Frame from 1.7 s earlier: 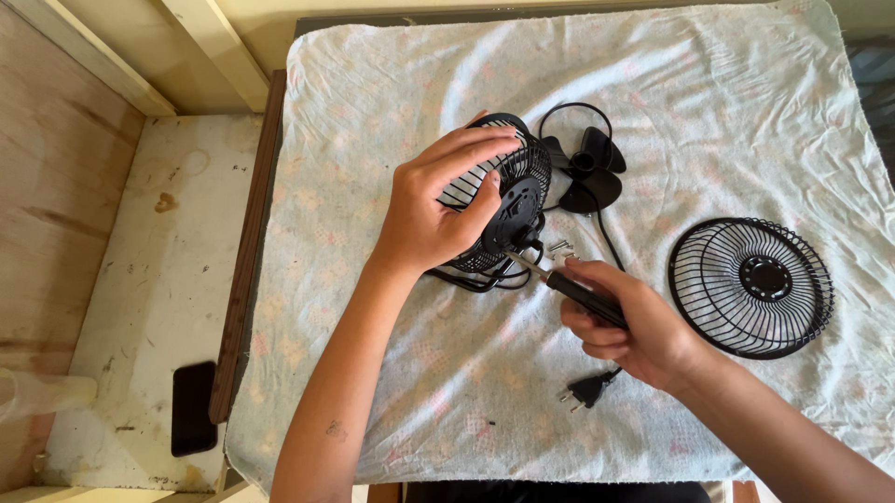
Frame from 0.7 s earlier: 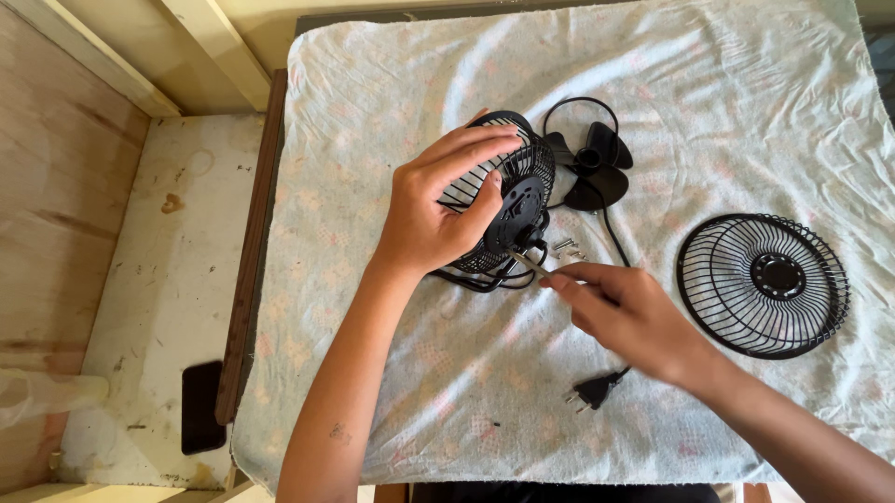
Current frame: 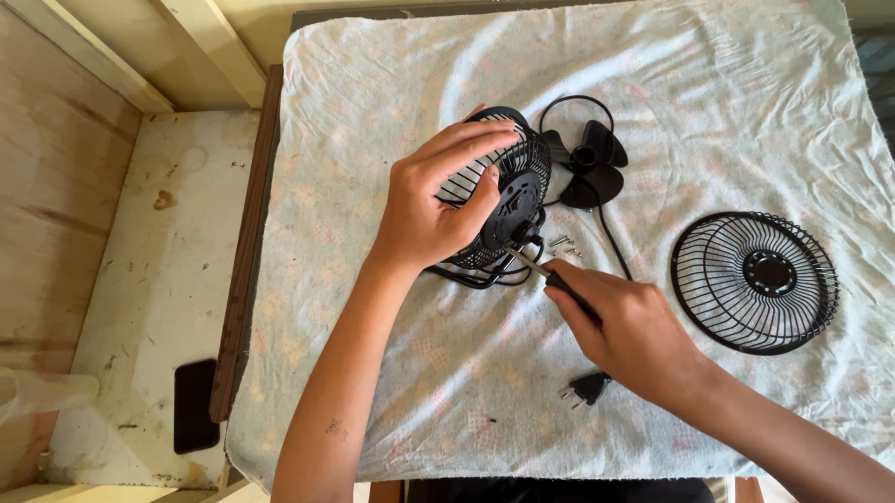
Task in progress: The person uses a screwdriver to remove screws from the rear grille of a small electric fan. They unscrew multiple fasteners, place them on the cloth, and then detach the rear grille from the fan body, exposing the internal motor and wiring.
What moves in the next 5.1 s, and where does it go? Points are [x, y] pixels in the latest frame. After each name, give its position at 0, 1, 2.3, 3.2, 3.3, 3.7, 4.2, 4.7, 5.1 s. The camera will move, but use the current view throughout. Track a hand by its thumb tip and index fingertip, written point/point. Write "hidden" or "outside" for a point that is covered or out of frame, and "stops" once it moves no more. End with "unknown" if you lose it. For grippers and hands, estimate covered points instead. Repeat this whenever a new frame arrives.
right hand: [551, 297]/[547, 263] [585, 262]/[562, 273] [575, 268]/[538, 293] [554, 290]/[564, 244] [566, 278]/[567, 262] [564, 283]/[551, 302] [557, 300]/[574, 256] [561, 299]/[579, 281] [571, 303]/[562, 273]

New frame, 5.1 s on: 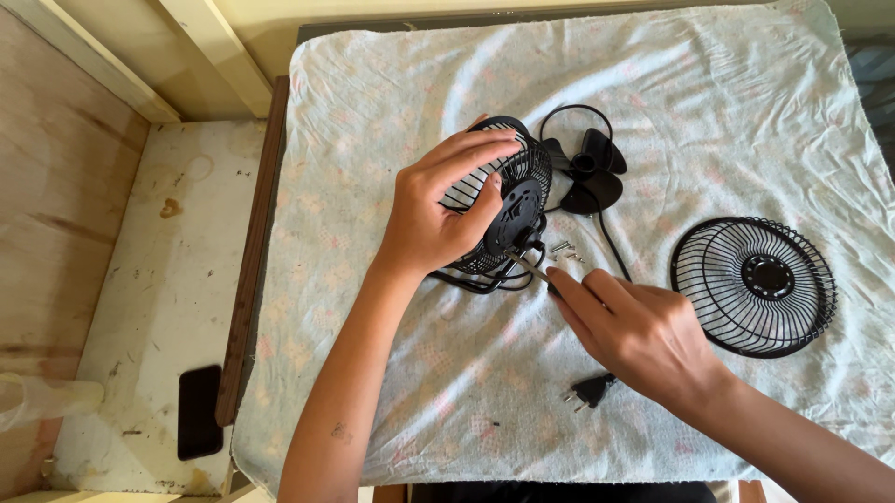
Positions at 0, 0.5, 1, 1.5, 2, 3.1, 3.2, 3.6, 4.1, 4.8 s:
black-handled screwdriver: [561, 286] [563, 282] [563, 281] [564, 279] [564, 281] [567, 283] [566, 284] [559, 295] [562, 294] [533, 275]
right hand: [569, 303]/[560, 274] [562, 298]/[580, 282] [561, 292]/[574, 283] [552, 298]/[578, 266] [552, 300]/[582, 271] [559, 295]/[579, 274] [555, 294]/[576, 270] [564, 305]/[578, 289] [544, 291]/[549, 257] [511, 269]/[520, 251]

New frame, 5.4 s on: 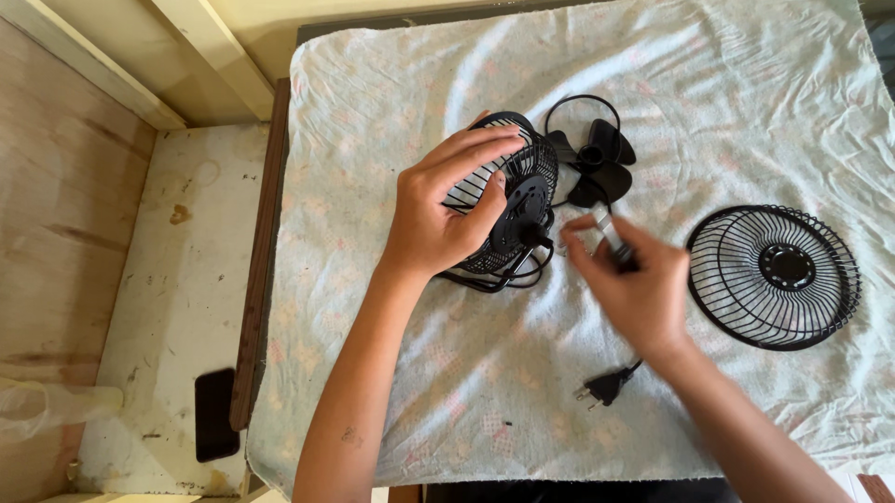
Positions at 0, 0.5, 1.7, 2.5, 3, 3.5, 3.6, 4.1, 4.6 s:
black-handled screwdriver: [617, 247] [614, 239] [607, 226] [585, 251] [576, 253] [579, 249] stops
black fan body with rear grille: [502, 203] [502, 195] [503, 191] [508, 187] [516, 184] [514, 185] [514, 185] [508, 187] [503, 192]
left hand: [499, 176]/[515, 145] [495, 172]/[513, 139] [486, 171]/[507, 138] [486, 164]/[504, 131] [491, 162]/[501, 132] [486, 165]/[498, 134] [488, 165]/[499, 135] [484, 169]/[504, 135] [483, 171]/[500, 140]
right hand: [577, 242]/[585, 238] [587, 248]/[586, 230] [604, 240]/[590, 224] [580, 262]/[574, 240] [576, 257]/[560, 250] [580, 253]/[568, 243] [581, 252]/[566, 246] [570, 246]/[537, 236] [568, 249]/[551, 226]

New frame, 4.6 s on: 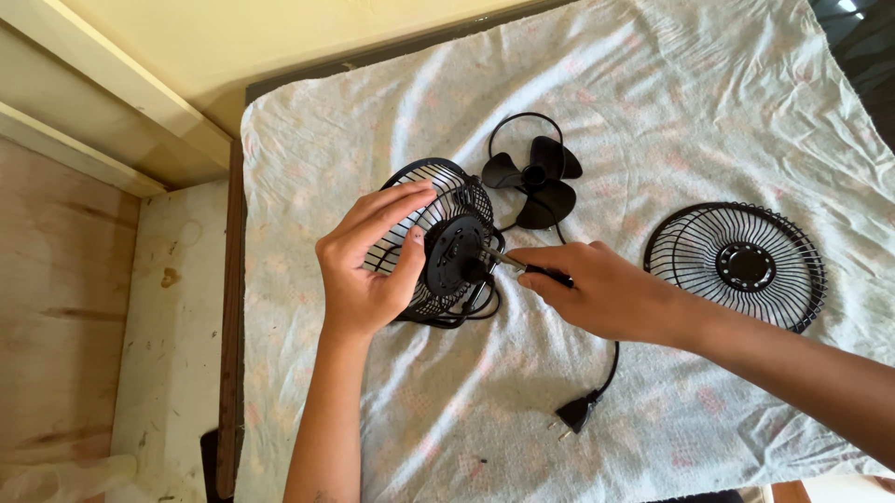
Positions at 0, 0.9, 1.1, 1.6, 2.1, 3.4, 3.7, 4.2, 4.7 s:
black-handled screwdriver: [536, 271] [544, 275] [543, 279] [543, 273] [552, 270] [548, 277] [544, 276] [553, 269] [555, 267]
right hand: [524, 281]/[509, 256] [545, 257]/[515, 283] [539, 267]/[510, 285] [540, 293]/[533, 241] [560, 260]/[534, 288] [540, 291]/[546, 266] [530, 296]/[531, 248] [547, 288]/[552, 273] [543, 267]/[558, 276]

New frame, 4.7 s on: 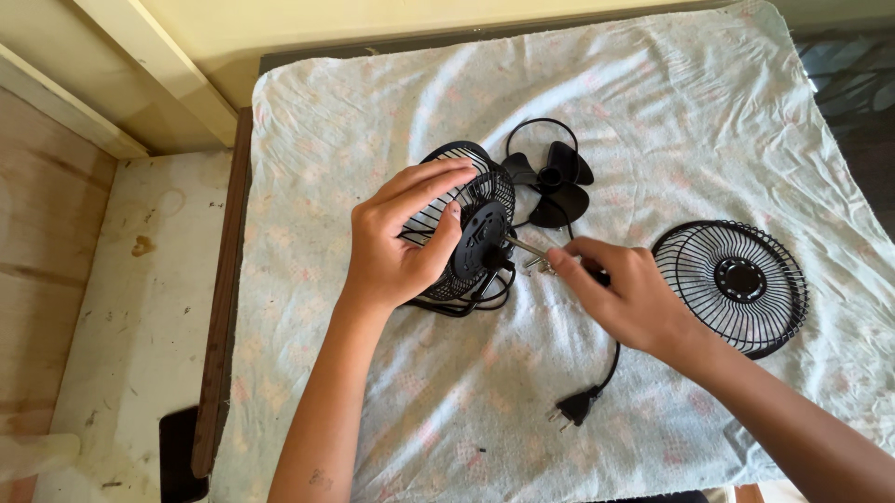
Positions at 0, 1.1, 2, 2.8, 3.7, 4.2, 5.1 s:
right hand: [556, 261]/[564, 273] [560, 251]/[549, 287] [560, 251]/[558, 284] [550, 264]/[577, 252] [554, 262]/[557, 281] [559, 268]/[570, 254] [560, 270]/[572, 252]

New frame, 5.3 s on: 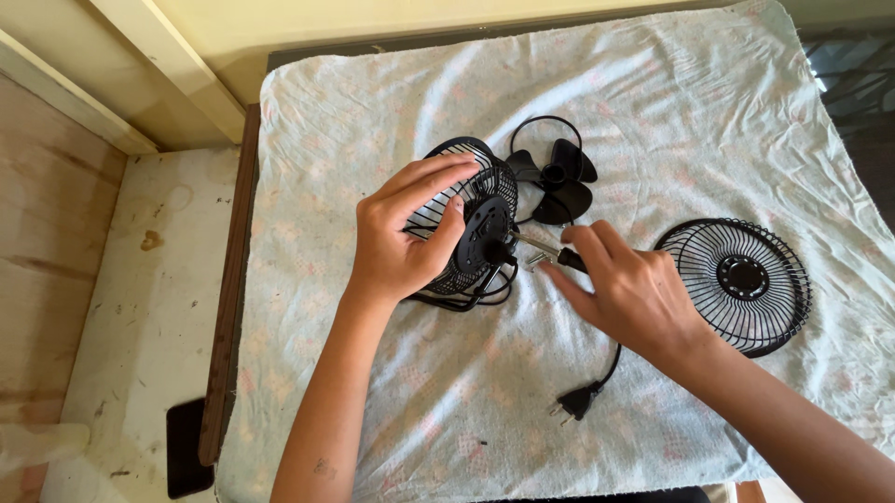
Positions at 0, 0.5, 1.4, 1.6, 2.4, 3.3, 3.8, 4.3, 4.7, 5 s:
black-handled screwdriver: [568, 257] [569, 261] [547, 234] [550, 235] [568, 261] [579, 271] [581, 271] [582, 272] [554, 276] [534, 268]
left hand: [455, 197]/[471, 166] [457, 196]/[470, 165] [458, 197]/[474, 164] [458, 196]/[474, 163] [456, 195]/[474, 163] [458, 195]/[474, 162] [456, 195]/[472, 163] [452, 196]/[469, 163] [454, 196]/[470, 162] [441, 197]/[446, 150]
right hand: [550, 269]/[578, 247] [554, 271]/[585, 255] [515, 235]/[513, 234] [516, 241]/[518, 237] [547, 263]/[544, 242] [557, 276]/[552, 256] [561, 278]/[554, 259] [556, 275]/[550, 250] [511, 267]/[519, 254] [496, 262]/[511, 255]

